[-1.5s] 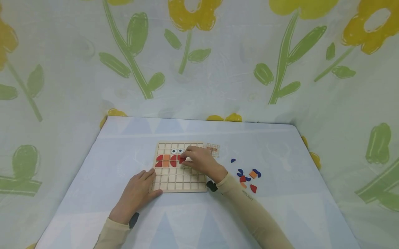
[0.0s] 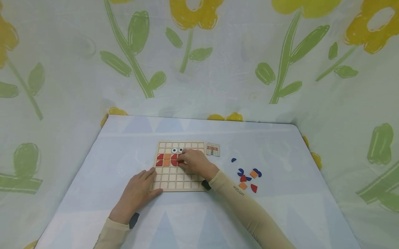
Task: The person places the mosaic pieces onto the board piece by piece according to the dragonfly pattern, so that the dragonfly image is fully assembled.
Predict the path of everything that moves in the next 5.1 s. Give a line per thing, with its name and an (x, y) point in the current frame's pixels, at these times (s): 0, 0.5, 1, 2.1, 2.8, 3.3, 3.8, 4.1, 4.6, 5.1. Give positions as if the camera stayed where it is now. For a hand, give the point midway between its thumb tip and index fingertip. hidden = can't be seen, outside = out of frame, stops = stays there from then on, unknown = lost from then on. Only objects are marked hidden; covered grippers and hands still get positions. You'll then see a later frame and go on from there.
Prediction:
orange square mosaic piece: (254, 174) (254, 174) (254, 174) (254, 174) (254, 174) (254, 173) (251, 172) (251, 173) (251, 173) (228, 158)
right hand: (176, 165) (178, 165) (177, 165) (197, 161) (250, 174) (251, 176) (248, 176) (250, 176) (248, 175) (228, 161)

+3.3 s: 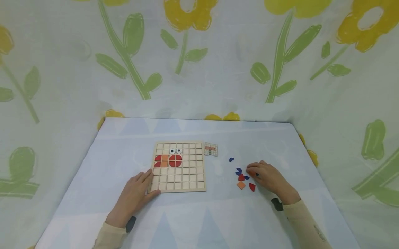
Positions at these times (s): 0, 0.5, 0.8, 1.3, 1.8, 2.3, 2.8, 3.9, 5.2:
orange square mosaic piece: (251, 172) (249, 171) (249, 172) (249, 172) (225, 157) (201, 153) (188, 153) (186, 156) (186, 157)
right hand: (248, 175) (246, 175) (247, 175) (246, 174) (225, 160) (199, 154) (185, 156) (182, 157) (241, 185)

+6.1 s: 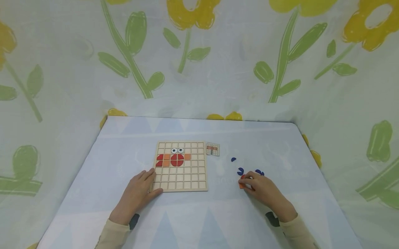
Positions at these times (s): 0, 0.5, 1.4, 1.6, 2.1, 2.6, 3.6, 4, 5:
orange square mosaic piece: (241, 185) (240, 187) (225, 179) (218, 174) (196, 162) (187, 162) stops
right hand: (240, 187) (239, 190) (224, 180) (216, 175) (194, 164) (184, 163) (184, 165) (185, 165) (201, 154)

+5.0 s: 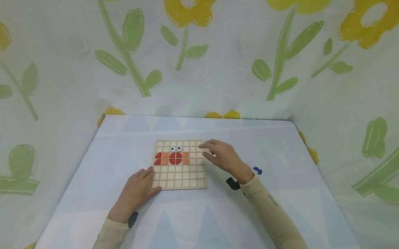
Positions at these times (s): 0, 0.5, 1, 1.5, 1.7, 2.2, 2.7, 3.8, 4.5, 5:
red quarter-circle mosaic piece: (242, 175) (242, 175) (242, 176) (240, 177) (238, 178) (237, 178) (233, 175) (201, 155) (193, 153) (192, 154)
right hand: (200, 152) (231, 164) (242, 179) (238, 181) (237, 181) (236, 181) (230, 177) (199, 157) (190, 155) (189, 156)

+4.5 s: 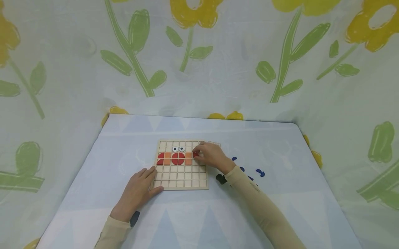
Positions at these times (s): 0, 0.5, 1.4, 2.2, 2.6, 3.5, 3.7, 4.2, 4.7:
red quarter-circle mosaic piece: (254, 187) (254, 187) (254, 187) (254, 187) (254, 185) (240, 184) (236, 182) (235, 179) (230, 176)
right hand: (192, 156) (191, 157) (204, 146) (242, 167) (253, 186) (240, 187) (236, 185) (231, 182) (228, 179)

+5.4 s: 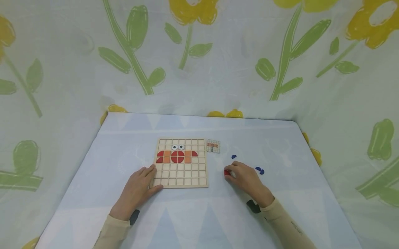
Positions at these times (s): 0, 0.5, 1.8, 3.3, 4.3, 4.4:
red quarter-circle mosaic piece: (227, 172) (216, 165) (195, 159) stops
blue semicircle mosaic piece: (234, 156) (234, 156) (234, 156) (234, 157) (230, 154) (226, 153)
right hand: (225, 176) (213, 168) (191, 162) (231, 158) (227, 157) (224, 155)

